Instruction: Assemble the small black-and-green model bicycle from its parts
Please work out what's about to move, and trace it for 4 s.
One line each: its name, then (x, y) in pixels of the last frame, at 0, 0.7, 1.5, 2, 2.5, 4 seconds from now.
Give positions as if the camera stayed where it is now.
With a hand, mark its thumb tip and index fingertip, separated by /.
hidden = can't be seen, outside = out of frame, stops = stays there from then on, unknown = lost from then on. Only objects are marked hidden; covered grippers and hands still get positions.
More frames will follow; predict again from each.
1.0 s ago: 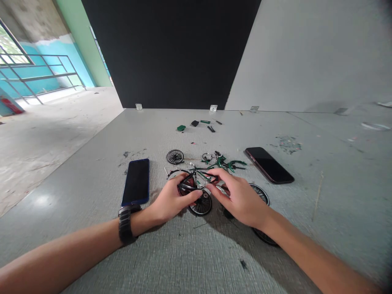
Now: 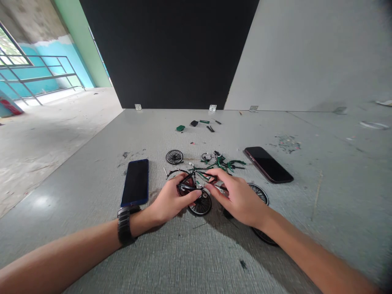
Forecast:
right hand: (207, 185)/(204, 175) (207, 186)/(203, 175) (207, 185)/(204, 177) (207, 185)/(204, 177) (207, 185)/(204, 177) (210, 184)/(210, 170)

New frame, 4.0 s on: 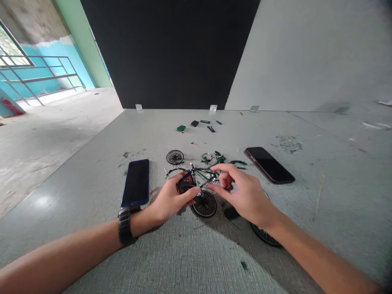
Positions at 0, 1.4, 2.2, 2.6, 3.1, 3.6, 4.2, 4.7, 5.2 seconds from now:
right hand: (210, 184)/(211, 170) (211, 182)/(207, 179) (211, 180)/(213, 176) (215, 180)/(213, 180) (218, 179)/(217, 182) (216, 178)/(216, 183) (216, 177)/(216, 170) (201, 200)/(193, 184) (201, 196)/(198, 189)

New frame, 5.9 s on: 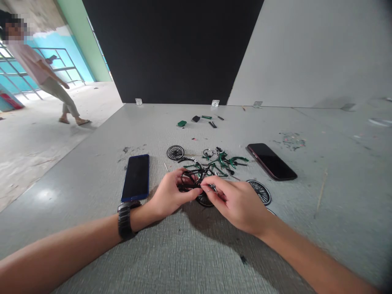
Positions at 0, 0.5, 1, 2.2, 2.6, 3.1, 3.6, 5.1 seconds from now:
left hand: (204, 190)/(197, 182) (199, 196)/(198, 182) (198, 194)/(197, 182) (202, 191)/(195, 183) (200, 192)/(194, 185) (194, 198)/(193, 191) (199, 196)/(197, 186) (199, 179)/(194, 181)
right hand: (208, 190)/(203, 188) (197, 203)/(191, 193) (196, 203)/(191, 189) (203, 194)/(193, 182) (203, 194)/(190, 180) (199, 188)/(193, 186) (201, 186)/(199, 183) (220, 175)/(217, 178)

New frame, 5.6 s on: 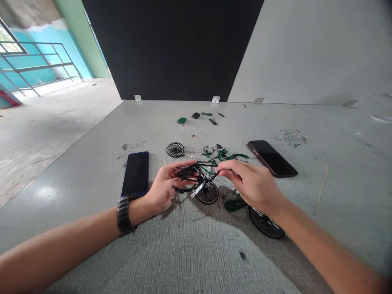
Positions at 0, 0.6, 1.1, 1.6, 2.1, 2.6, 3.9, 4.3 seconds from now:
left hand: (191, 180)/(195, 162) (179, 155)/(197, 160) (193, 171)/(195, 159) (200, 174)/(204, 173) (199, 175)/(201, 170) (192, 168)/(192, 169) (197, 170)/(195, 170) (197, 171)/(195, 171)
right hand: (224, 169)/(218, 171) (224, 168)/(219, 169) (222, 172)/(217, 172) (224, 171)/(218, 172) (221, 171)/(215, 170) (226, 166)/(224, 166) (214, 162)/(206, 155) (214, 162)/(207, 151)

